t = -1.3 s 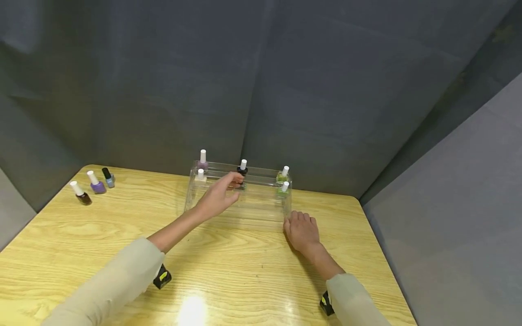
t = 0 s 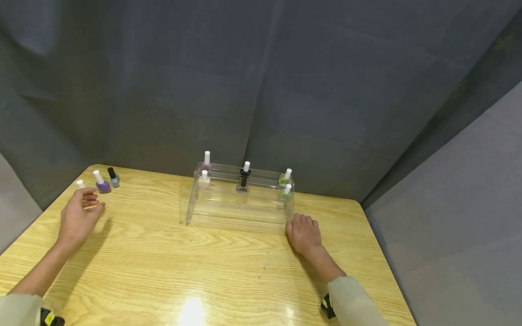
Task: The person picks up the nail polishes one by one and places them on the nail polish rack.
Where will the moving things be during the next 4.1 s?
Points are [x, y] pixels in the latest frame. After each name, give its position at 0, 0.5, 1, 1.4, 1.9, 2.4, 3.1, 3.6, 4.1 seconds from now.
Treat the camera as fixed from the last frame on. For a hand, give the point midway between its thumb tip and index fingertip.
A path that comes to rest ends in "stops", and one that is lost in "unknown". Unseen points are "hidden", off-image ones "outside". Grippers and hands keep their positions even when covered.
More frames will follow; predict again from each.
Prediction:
dark red nail polish with white cap: [85, 190] [85, 190] [87, 191] [89, 191] [92, 193] [96, 193] [140, 186] [169, 185] [188, 188]
left hand: [112, 196] [91, 188] [100, 189] [108, 195] [110, 197] [112, 194] [154, 188] [181, 183] [198, 187]

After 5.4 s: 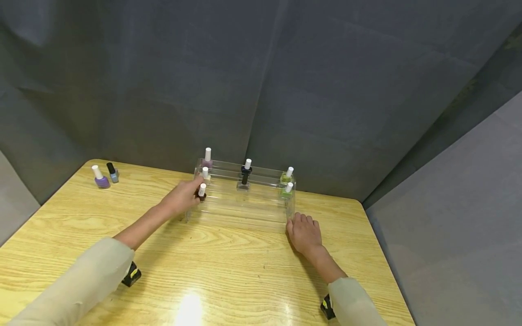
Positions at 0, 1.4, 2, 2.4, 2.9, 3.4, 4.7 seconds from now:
left hand: [211, 192] [199, 185] [120, 178] [109, 177] [114, 176] [116, 177] [123, 189]

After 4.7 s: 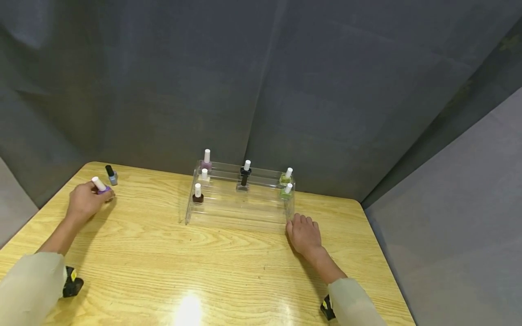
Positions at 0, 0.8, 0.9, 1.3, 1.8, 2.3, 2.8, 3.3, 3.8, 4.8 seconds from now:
purple nail polish with white cap: [101, 187] [140, 181] [145, 180] [166, 179] [192, 182] [216, 186] [232, 190] [239, 192] [243, 198] [243, 201]
left hand: [121, 191] [158, 185] [162, 184] [181, 182] [207, 183] [230, 189] [245, 192] [252, 194] [255, 199] [243, 197]

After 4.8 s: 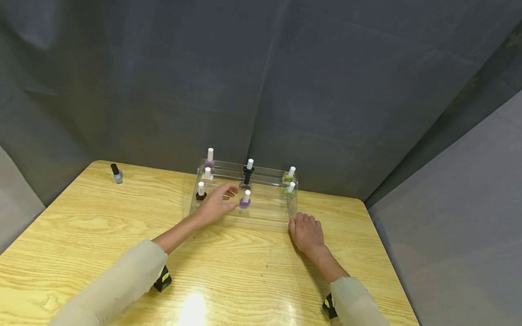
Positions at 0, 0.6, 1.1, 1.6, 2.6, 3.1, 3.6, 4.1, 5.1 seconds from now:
light blue nail polish with black cap: [117, 174] [117, 174] [117, 174] [117, 174] [117, 172] [118, 171] [120, 173] [121, 176] [127, 178]
left hand: [246, 196] [197, 194] [145, 182] [125, 174] [127, 170] [130, 170] [134, 173] [136, 178] [139, 174]

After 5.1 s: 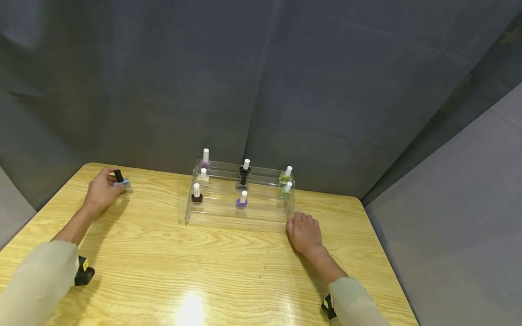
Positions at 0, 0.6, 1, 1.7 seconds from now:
light blue nail polish with black cap: [121, 180] [143, 178] [165, 178] hidden
left hand: [134, 177] [156, 176] [178, 174] unknown

